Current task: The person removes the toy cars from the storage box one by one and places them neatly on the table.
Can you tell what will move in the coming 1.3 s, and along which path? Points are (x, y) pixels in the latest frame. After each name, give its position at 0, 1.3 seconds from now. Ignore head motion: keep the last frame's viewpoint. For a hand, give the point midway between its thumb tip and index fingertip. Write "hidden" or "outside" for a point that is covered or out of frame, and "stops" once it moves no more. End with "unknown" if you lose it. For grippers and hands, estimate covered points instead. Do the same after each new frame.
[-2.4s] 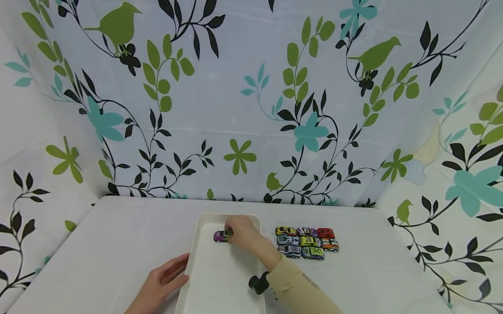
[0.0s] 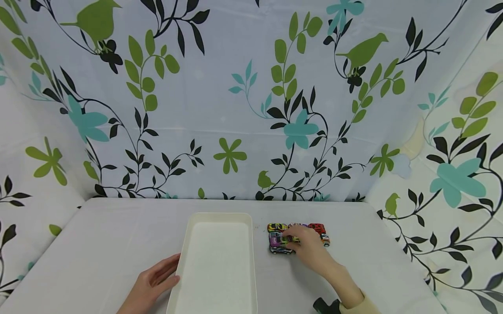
purple and green toy car: (281, 241) (326, 249)
right hand: (280, 240) (326, 249)

